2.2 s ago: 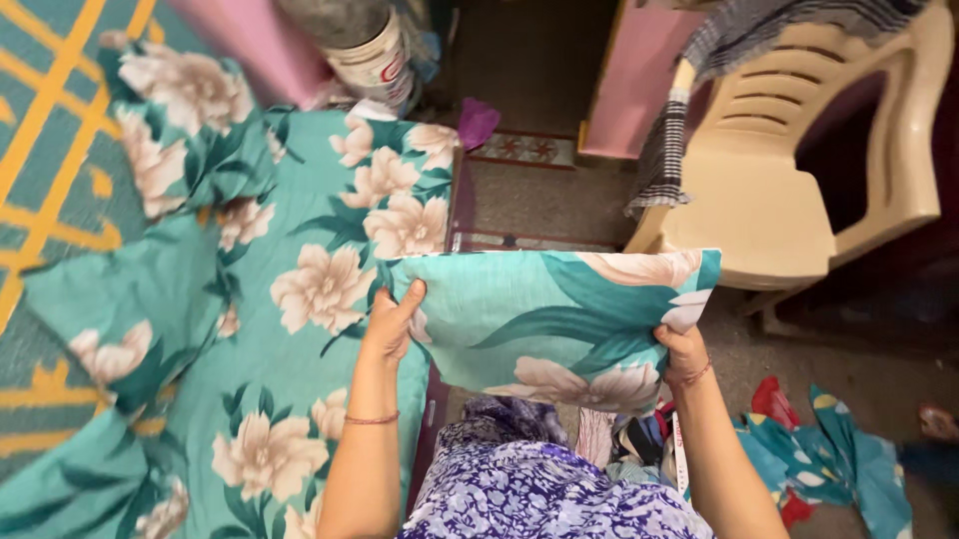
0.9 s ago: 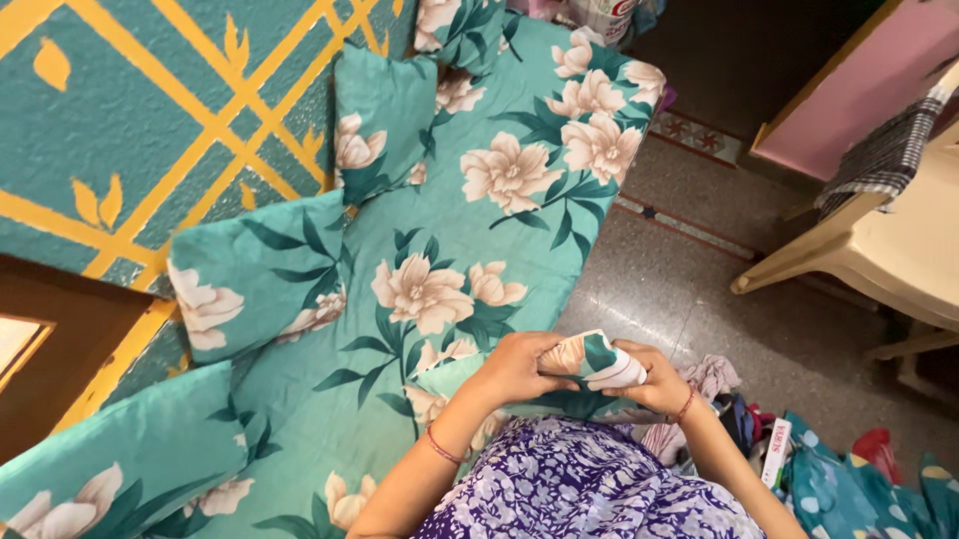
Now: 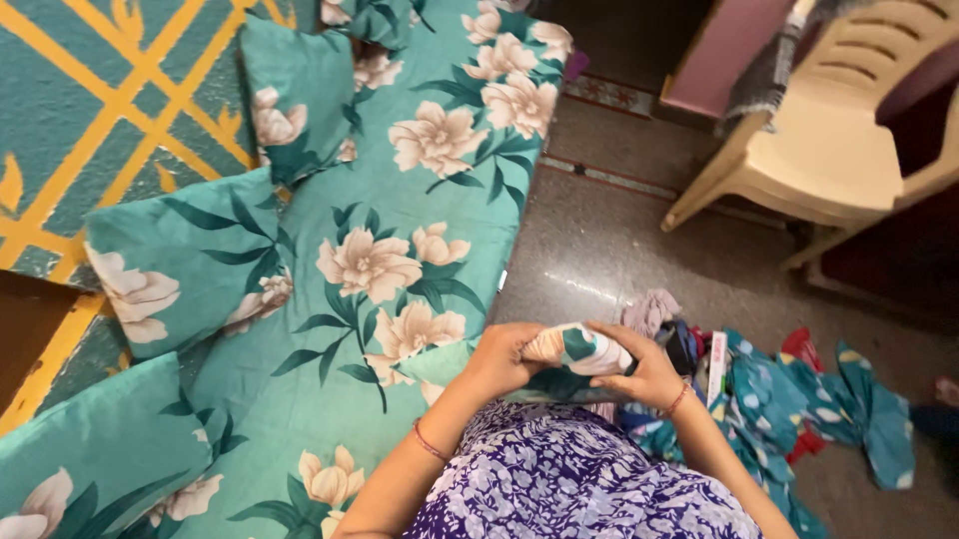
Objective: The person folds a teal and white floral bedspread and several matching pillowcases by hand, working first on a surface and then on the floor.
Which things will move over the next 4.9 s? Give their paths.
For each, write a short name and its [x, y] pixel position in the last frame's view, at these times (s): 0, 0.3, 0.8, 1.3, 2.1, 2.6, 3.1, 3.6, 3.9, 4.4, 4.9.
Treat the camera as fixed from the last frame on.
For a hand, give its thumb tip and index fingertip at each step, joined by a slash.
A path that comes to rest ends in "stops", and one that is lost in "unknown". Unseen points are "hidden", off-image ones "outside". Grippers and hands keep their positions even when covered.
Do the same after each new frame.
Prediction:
teal floral cushion: [547, 364] [569, 406] [580, 440] [559, 434] [505, 388] [522, 403] [542, 375] [521, 353] [520, 341] [546, 336] [544, 328]
left hand: [555, 366]/[557, 339] [568, 416]/[564, 384] [557, 405]/[563, 396] [527, 434]/[519, 370] [417, 378]/[408, 356] [403, 354]/[393, 312] [433, 352]/[422, 311] [393, 345]/[400, 294] [391, 314]/[399, 284] [403, 326]/[406, 297] [422, 375]/[437, 330]
right hand: [595, 385]/[592, 328] [626, 415]/[626, 383] [625, 432]/[628, 417] [597, 426]/[601, 410] [627, 420]/[671, 340] [696, 377]/[694, 371] [763, 359]/[751, 352] [653, 391]/[628, 325] [636, 345]/[634, 334] [665, 338]/[653, 329] [683, 347]/[648, 320]

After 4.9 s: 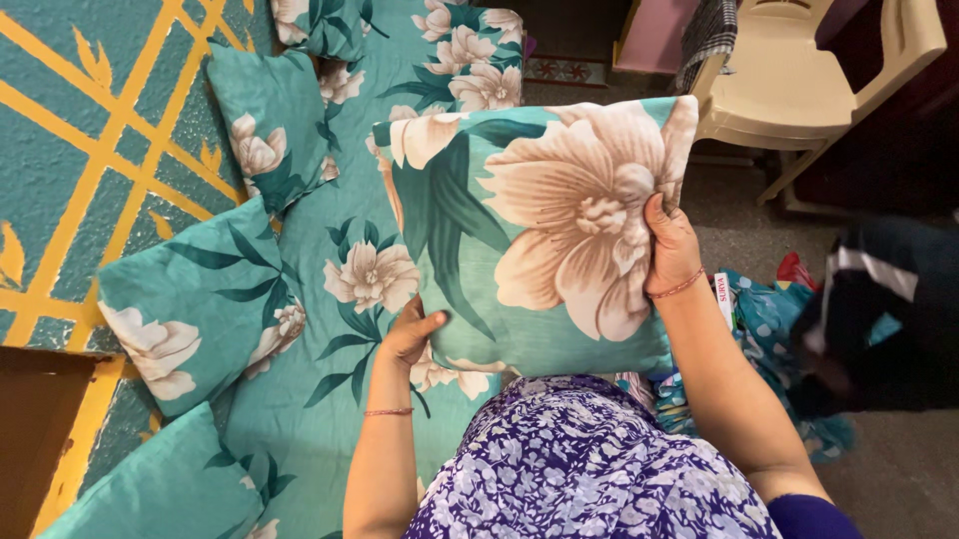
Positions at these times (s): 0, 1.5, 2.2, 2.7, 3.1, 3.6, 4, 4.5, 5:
teal floral cushion: [539, 237] [565, 403] outside outside outside outside outside outside outside
left hand: [442, 317]/[445, 285] [498, 520]/[486, 489] outside outside outside outside outside outside outside
right hand: [656, 195]/[623, 190] [694, 358]/[660, 351] [637, 536]/[594, 463] outside outside outside outside outside outside

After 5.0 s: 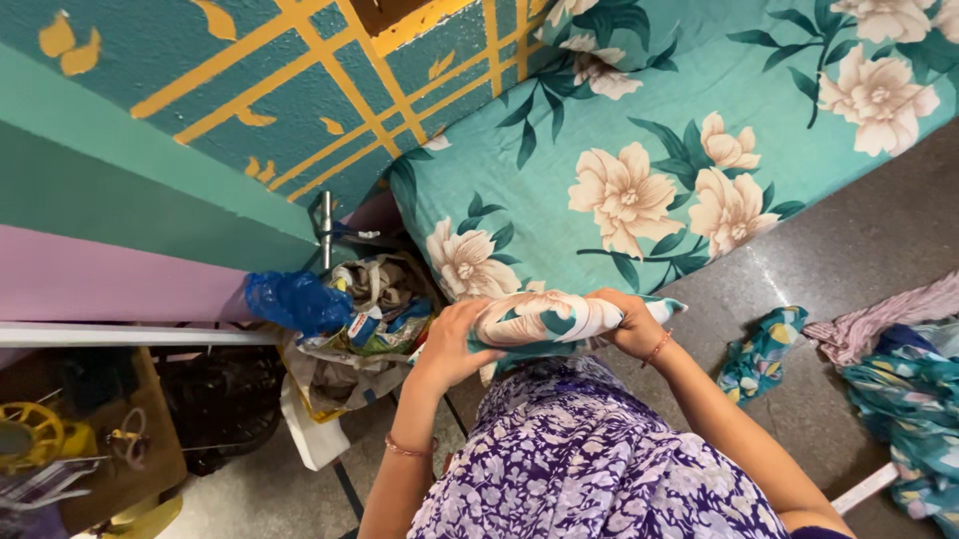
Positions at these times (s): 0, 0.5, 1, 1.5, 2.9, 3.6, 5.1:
teal floral cushion: [542, 325] [570, 302] [592, 290] [572, 284] [468, 56] [458, 61] [520, 106]
left hand: [500, 355]/[486, 302] [553, 335]/[547, 276] [586, 313]/[576, 263] [566, 302]/[557, 252] [432, 56]/[421, 40] [433, 44]/[417, 28] [443, 32]/outside
right hand: [589, 327]/[579, 309] [611, 307]/[595, 285] [626, 297]/[610, 278] [603, 293]/[596, 274] [572, 285]/[580, 274] [573, 291]/[580, 283] [591, 175]/[598, 160]

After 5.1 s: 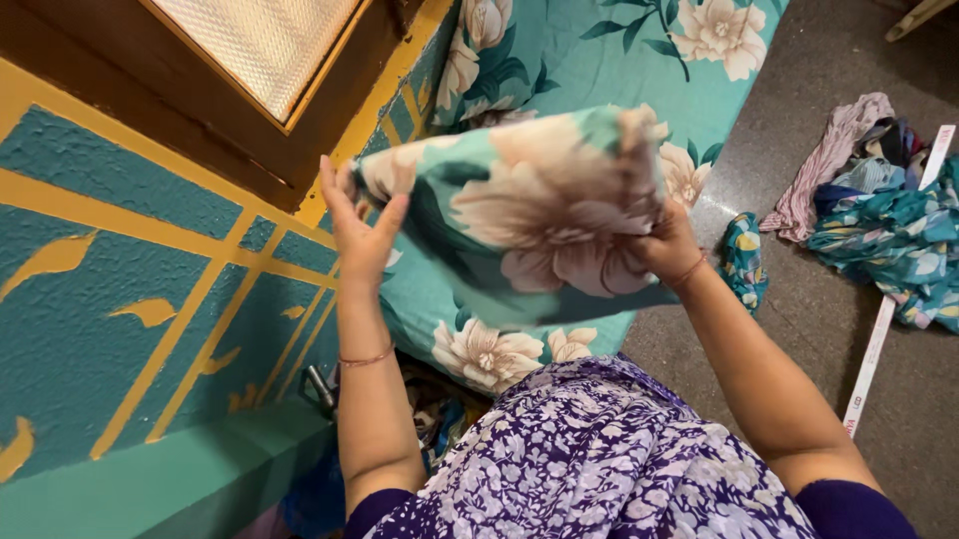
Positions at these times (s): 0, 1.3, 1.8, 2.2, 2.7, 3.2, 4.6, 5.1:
teal floral cushion: [517, 217] [413, 182] [402, 199] [420, 178] [566, 157] [561, 177] [404, 152] [399, 160]
left hand: [406, 200]/[335, 153] [389, 169]/[373, 158] [373, 193]/[355, 181] [383, 168]/[376, 154] [392, 189]/[386, 164] [535, 218]/[500, 126] [372, 183]/[355, 179] [361, 203]/[353, 202]
right hand: [614, 234]/[616, 218] [610, 269]/[608, 248] [606, 278]/[602, 260] [600, 284]/[598, 262] [653, 176]/[665, 141] [594, 164]/[574, 155] [595, 253]/[589, 235] [549, 224]/[541, 207]

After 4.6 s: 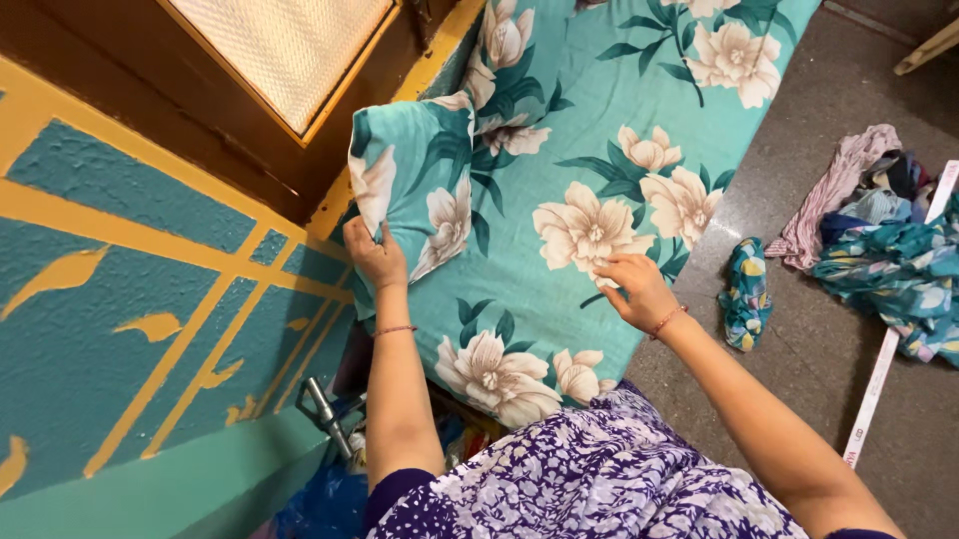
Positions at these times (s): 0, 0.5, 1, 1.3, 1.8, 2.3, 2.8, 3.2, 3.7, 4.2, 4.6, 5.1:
teal floral cushion: [415, 187] [411, 197] [410, 205] [412, 217] [412, 215] [413, 214] [400, 214] stops
left hand: [385, 219]/[369, 215] [373, 237]/[365, 236] [357, 235]/[345, 225] [362, 243]/[352, 233] [398, 229]/[350, 212] [417, 235]/[373, 215] [432, 318]/[399, 296] [467, 344]/[439, 324] [549, 369]/[528, 346] [674, 323]/[657, 303] [675, 289]/[657, 271] [636, 199]/[622, 181]
right hand: [603, 291]/[597, 273] [557, 261]/[549, 245] [549, 259]/[543, 245] [550, 263]/[544, 249] [545, 265]/[538, 249] [548, 284]/[540, 262] [603, 325]/[597, 302] [637, 350]/[633, 328] [719, 355]/[712, 336] [868, 351]/[862, 334] [875, 327]/[867, 311] [843, 227]/[837, 214]

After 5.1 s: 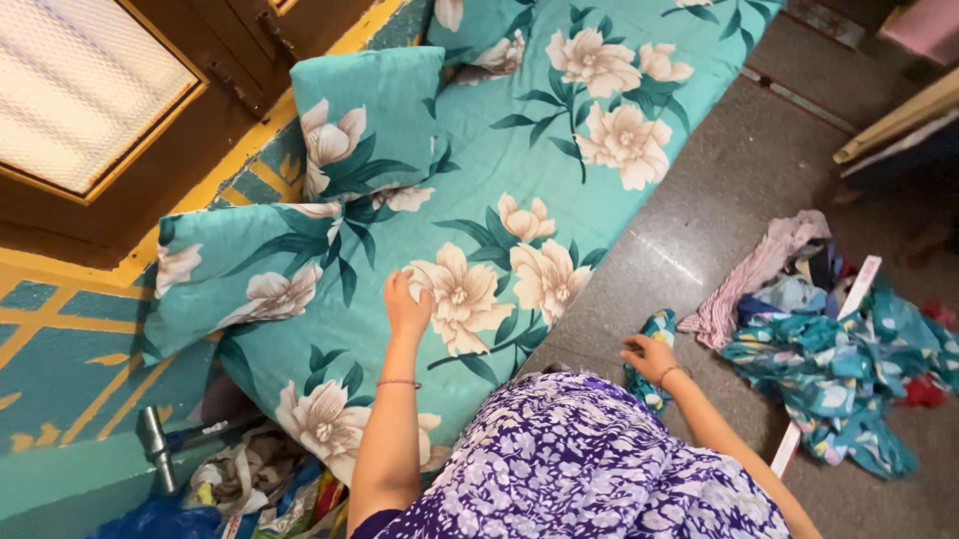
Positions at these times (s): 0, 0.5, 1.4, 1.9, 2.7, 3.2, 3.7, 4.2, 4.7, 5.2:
teal floral cushion: [370, 124] [370, 124] [399, 61] [403, 35] [396, 3] [412, 21] [412, 21] hidden hidden hidden
left hand: [423, 289]/[410, 271] [407, 199]/[390, 186] [354, 48]/[344, 37] [400, 27]/[401, 20] [408, 118]/[393, 106] [468, 245]/[456, 241] [495, 254]/[481, 253] [510, 282]/[495, 267] [530, 321]/[518, 312] [507, 325]/[493, 320]
right hand: [615, 350]/[617, 336] [590, 227]/[588, 216] [486, 69]/[471, 48] [413, 17]/outside [409, 27]/outside [550, 142]/[544, 116] [599, 182]/[589, 161] [564, 224]/[548, 210] [587, 259]/[575, 261] [540, 263]/[532, 255]

